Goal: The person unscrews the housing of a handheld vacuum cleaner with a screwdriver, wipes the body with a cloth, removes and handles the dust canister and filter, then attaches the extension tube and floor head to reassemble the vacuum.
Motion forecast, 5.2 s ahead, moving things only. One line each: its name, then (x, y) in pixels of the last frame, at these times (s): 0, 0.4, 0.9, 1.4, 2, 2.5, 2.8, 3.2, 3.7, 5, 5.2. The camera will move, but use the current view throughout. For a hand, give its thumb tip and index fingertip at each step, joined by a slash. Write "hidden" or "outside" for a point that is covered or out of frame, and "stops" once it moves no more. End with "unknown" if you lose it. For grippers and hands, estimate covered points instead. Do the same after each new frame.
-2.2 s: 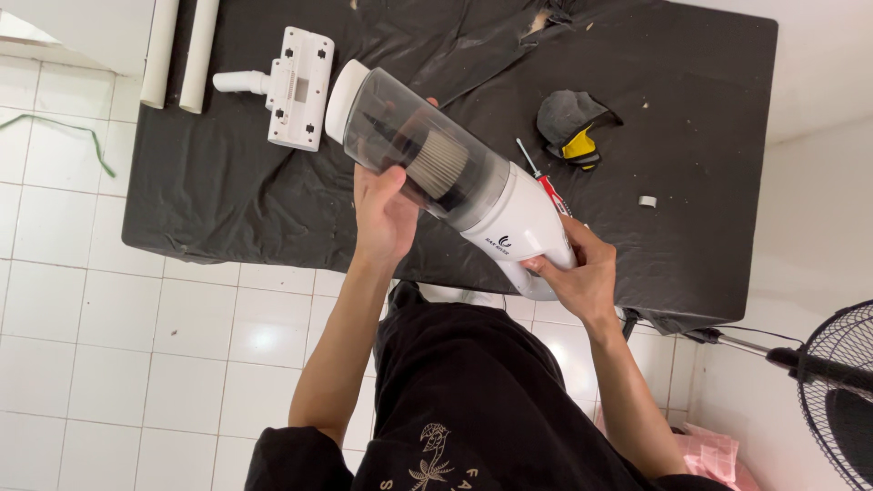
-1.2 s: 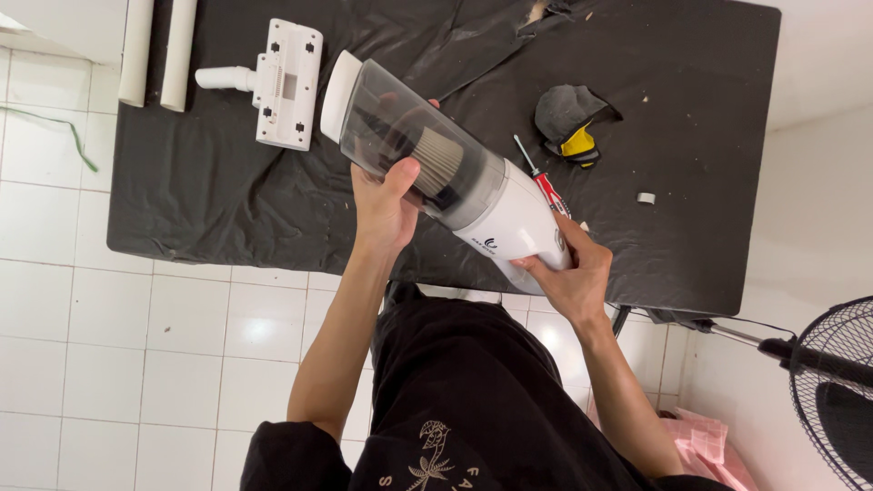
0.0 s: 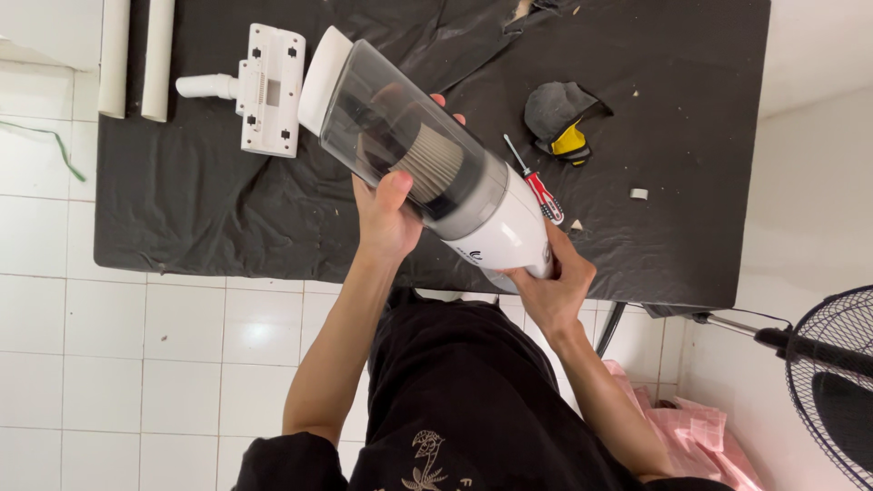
white handheld vacuum with clear dust canister: (450, 175) (451, 199) (446, 233) (453, 188) (433, 187) (424, 188) (429, 185) (433, 190) (427, 184) stops
left hand: (405, 171)/(405, 90) (162, 166)/(248, 42) (272, 177)/(352, 74) (330, 173)/(361, 136) (414, 165)/(411, 150) (407, 170)/(405, 145) (413, 166)/(411, 137) (419, 176)/(412, 137) (410, 163)/(405, 126) (411, 165)/(422, 117) (411, 158)/(425, 118)
right hand: (498, 256)/(537, 213) (507, 260)/(534, 213) (520, 268)/(529, 219) (505, 248)/(533, 207) (475, 258)/(504, 245) (472, 264)/(488, 229) (471, 270)/(482, 241) (473, 277)/(489, 246) (468, 276)/(478, 251) (468, 274)/(476, 278) (469, 275)/(477, 280)

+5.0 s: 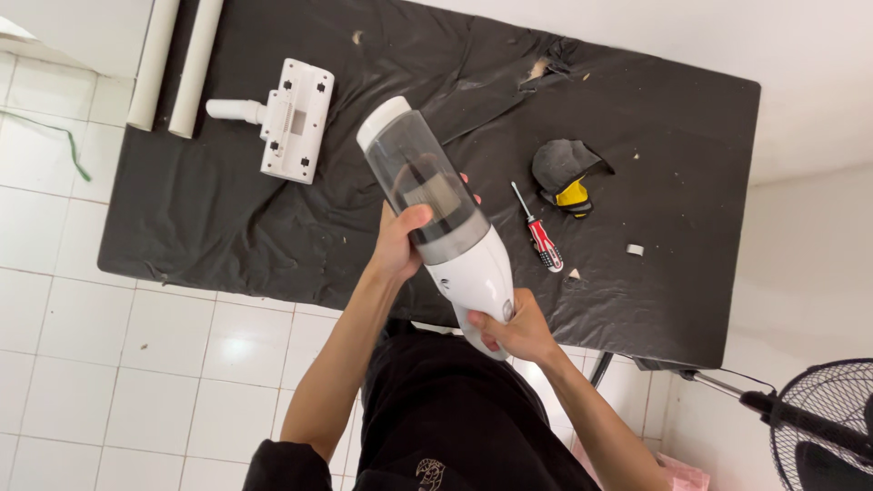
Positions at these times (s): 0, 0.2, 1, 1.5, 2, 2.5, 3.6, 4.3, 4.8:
white handheld vacuum with clear dust canister: (443, 225) (443, 224) (519, 247) (467, 216) (438, 222) (417, 213) (379, 222) (370, 210) (370, 210)
left hand: (430, 211)/(441, 165) (429, 204)/(444, 167) (436, 195)/(475, 184) (473, 224)/(466, 206) (448, 227)/(439, 220) (433, 237)/(395, 186) (403, 249)/(394, 181) (317, 250)/(287, 230) (215, 185)/(208, 172)
right hand: (469, 315)/(476, 320) (470, 316)/(477, 322) (539, 334)/(542, 340) (467, 295)/(476, 311) (443, 294)/(460, 283) (416, 303)/(424, 294) (417, 291)/(424, 290) (354, 255)/(356, 248) (240, 131)/(246, 129)

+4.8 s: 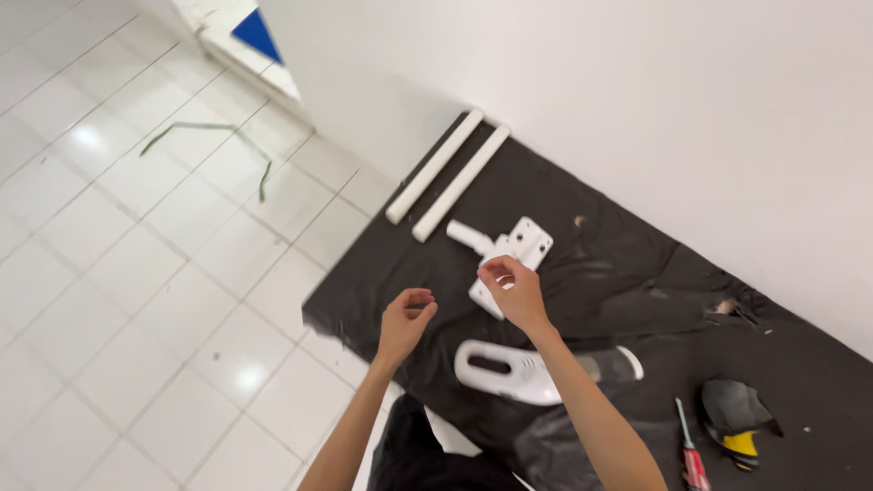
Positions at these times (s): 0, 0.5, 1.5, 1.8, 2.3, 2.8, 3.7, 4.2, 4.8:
white handheld vacuum with clear dust canister: (546, 374) (546, 374) (546, 374) (546, 374) (546, 374) (544, 374) (543, 389) (498, 464) outside
white extension tube: (461, 183) (464, 178) (481, 188) (493, 209) (604, 358) outside outside outside outside
left hand: (437, 300)/(432, 285) (437, 244)/(420, 212) (438, 250)/(428, 230) (456, 271)/(445, 252) (537, 401)/(529, 371) (592, 419)/(583, 354) (556, 428)/(594, 386) outside/(557, 459) outside/(568, 482)
right hand: (480, 270)/(482, 268) (443, 198)/(460, 207) (467, 198)/(467, 215) (478, 221)/(477, 242) (573, 383)/(581, 357) (678, 489)/(697, 457) outside outside outside

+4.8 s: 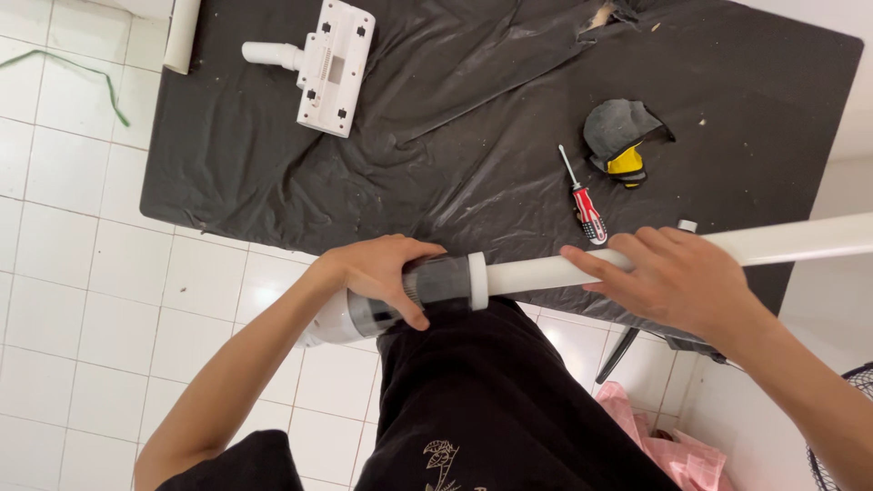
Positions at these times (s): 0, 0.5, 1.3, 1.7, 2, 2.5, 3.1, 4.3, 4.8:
white handheld vacuum with clear dust canister: (389, 300) (422, 279) (394, 304) (397, 304) (400, 300) (437, 268) (461, 272) (472, 289) (397, 250)
white extension tube: (668, 255) (667, 259) (680, 262) (681, 261) (677, 242) (733, 162) (741, 153) (720, 163) (627, 174)
left hand: (414, 327)/(444, 258) (433, 315)/(464, 245) (400, 331)/(456, 279) (399, 333)/(455, 288) (406, 330)/(457, 274) (449, 301)/(478, 234) (472, 305)/(495, 236) (495, 318)/(506, 246) (454, 270)/(457, 202)
right hand: (590, 282)/(564, 247) (586, 286)/(571, 244) (593, 299)/(568, 252) (630, 272)/(567, 249) (628, 252)/(575, 231) (857, 152)/(778, 117) (704, 158)/(687, 155) (562, 240)/(568, 253) (536, 193)/(542, 177)

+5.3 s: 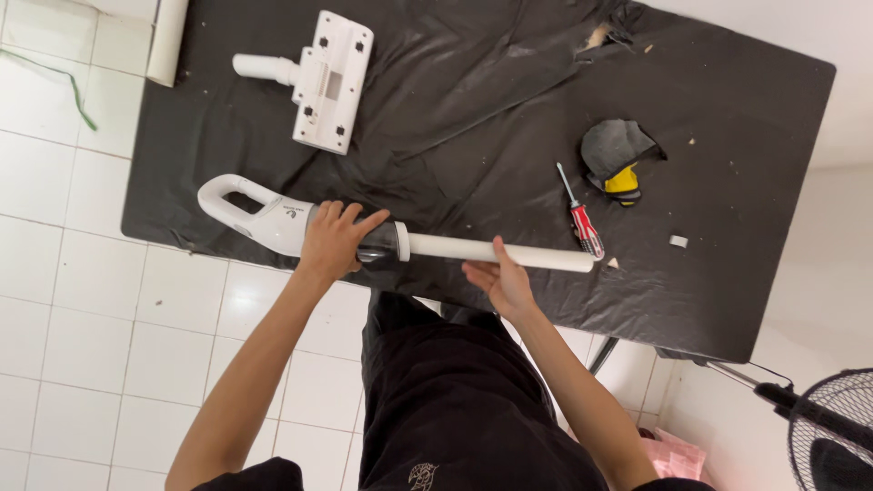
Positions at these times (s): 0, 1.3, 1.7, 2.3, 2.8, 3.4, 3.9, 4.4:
white handheld vacuum with clear dust canister: (307, 229) (295, 229) (295, 229) (295, 229) (294, 245) (287, 245) (282, 238) (274, 234)
white extension tube: (499, 252) (478, 245) (478, 245) (454, 241) (440, 276) stops
white extension tube: (168, 41) outside (490, 145) (754, 440) (692, 361) (692, 349) (685, 340) (692, 327)
left hand: (354, 261)/(387, 209) (188, 40)/(169, 30) (400, 224)/(395, 189) (542, 276)/(540, 243) (533, 314)/(517, 283) (540, 327)/(510, 297) (546, 322)/(514, 296) (517, 300)/(508, 291)
right hand: (498, 228)/(474, 242) (449, 275)/(447, 279) (486, 245)/(524, 215) (706, 381)/(699, 382) (709, 329)/(681, 340) (696, 321)/(678, 334) (695, 318)/(679, 330) (673, 291)/(659, 309)

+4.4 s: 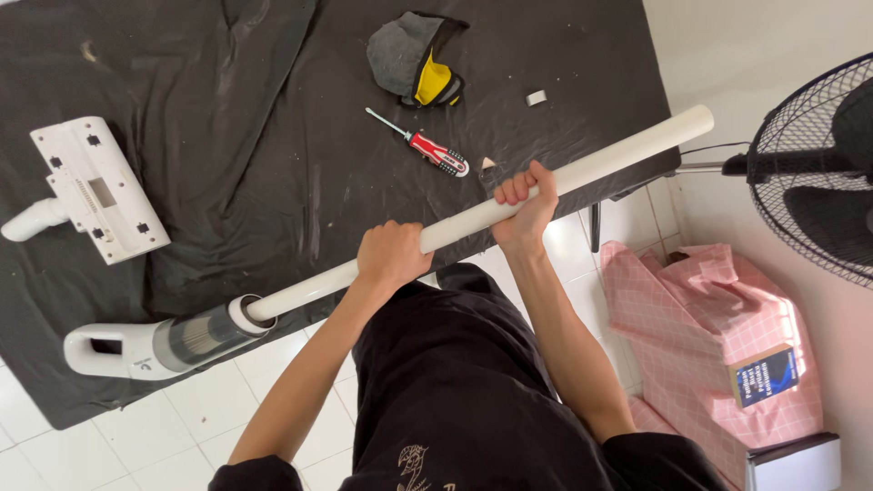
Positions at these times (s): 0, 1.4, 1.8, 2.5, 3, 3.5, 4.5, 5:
white handheld vacuum with clear dust canister: (166, 344) (181, 326) (181, 326) (181, 326) (181, 326) (181, 326) (146, 352) (128, 350)
white extension tube: (352, 274) (359, 260) (359, 260) (359, 260) (359, 260) (359, 260) (350, 288) (326, 302)
white extension tube: (573, 176) (537, 184) (537, 184) (537, 184) (537, 184) (537, 184) (549, 220) (530, 252)
white vacuum floor head: (96, 192) (85, 181) (118, 171) (480, 346) (575, 295) (680, 259) (717, 230) (728, 256)
left hand: (426, 248)/(415, 244) (152, 197)/(34, 229) (174, 188)/(57, 193) (416, 350)/(474, 309) (550, 279)/(589, 264) (635, 228)/(678, 209) (595, 227)/(595, 182) (582, 252)/(576, 219)
right hand: (537, 152)/(537, 178) (458, 184)/(478, 222) (407, 224)/(422, 227) (502, 316)/(490, 287) (593, 307)/(607, 279) (672, 277)/(677, 233) (657, 232)/(655, 197) (653, 262)/(653, 233)

